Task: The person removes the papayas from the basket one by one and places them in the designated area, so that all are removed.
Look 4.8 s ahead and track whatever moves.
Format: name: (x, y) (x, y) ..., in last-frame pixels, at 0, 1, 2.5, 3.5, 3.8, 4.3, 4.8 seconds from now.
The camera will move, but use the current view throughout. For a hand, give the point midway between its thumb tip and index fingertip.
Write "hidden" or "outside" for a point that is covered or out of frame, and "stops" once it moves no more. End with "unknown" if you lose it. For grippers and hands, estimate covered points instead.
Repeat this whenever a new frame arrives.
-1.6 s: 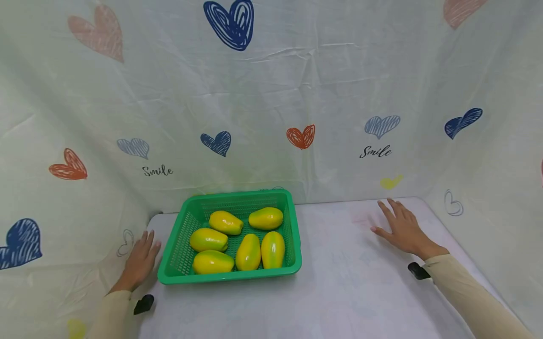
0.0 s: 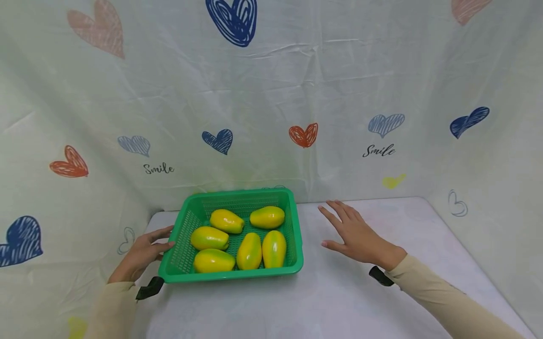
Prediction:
right hand: (320, 228) (284, 237) (262, 246) (265, 254) stops

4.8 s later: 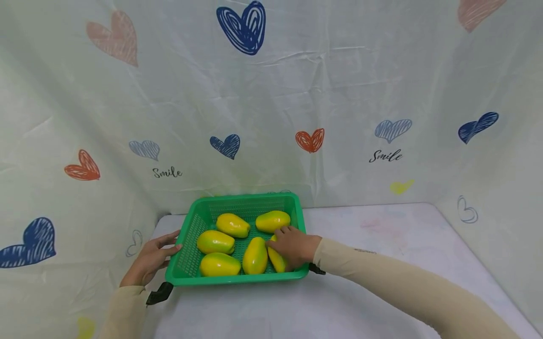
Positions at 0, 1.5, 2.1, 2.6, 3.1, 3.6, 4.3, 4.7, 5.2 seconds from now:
yellow-green papaya: (278, 254) (322, 219) (336, 222) (345, 224) (342, 226) stops
right hand: (272, 261) (321, 225) unknown

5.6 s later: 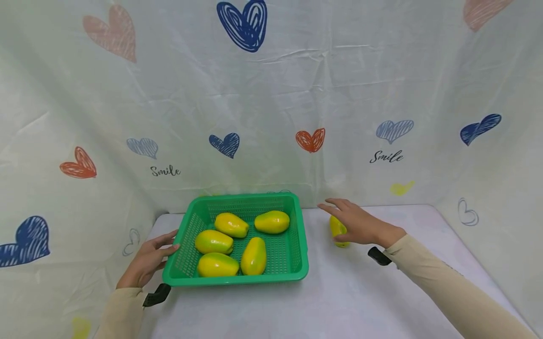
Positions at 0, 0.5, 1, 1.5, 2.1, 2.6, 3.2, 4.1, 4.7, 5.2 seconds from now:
yellow-green papaya: (272, 222) (272, 222) (272, 222) (272, 222) (272, 222) (272, 222) (269, 223) (272, 233) (269, 236) (269, 228)
right hand: (324, 225) (306, 223) (286, 223) (273, 220) (260, 218) (253, 224) (257, 226) (264, 234) (261, 241) (263, 234)

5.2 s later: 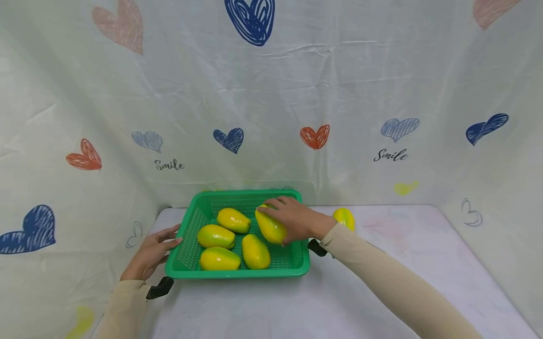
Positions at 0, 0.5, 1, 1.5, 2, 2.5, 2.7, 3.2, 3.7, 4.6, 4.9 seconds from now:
yellow-green papaya: (271, 224) (287, 221) (318, 218) (339, 222) (357, 219) (367, 221) (368, 223) stops
right hand: (265, 230) (282, 227) (315, 223) (338, 227) (358, 223) (366, 223) (368, 225) stops

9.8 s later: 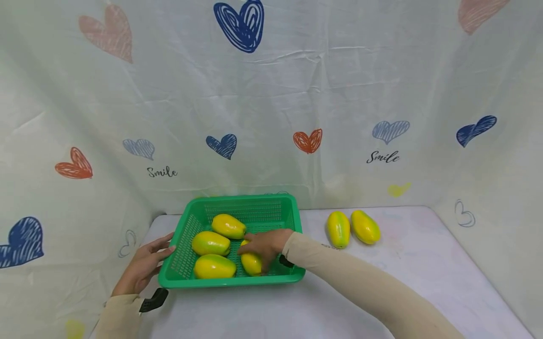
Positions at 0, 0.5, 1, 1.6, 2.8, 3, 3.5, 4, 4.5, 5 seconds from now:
yellow-green papaya: (253, 257) (257, 243) (284, 226) (330, 221) (395, 228) (397, 228) (395, 231) stops
right hand: (246, 269) (250, 252) (278, 235) (326, 230) (391, 235) (395, 235) (393, 237) (390, 235) stops

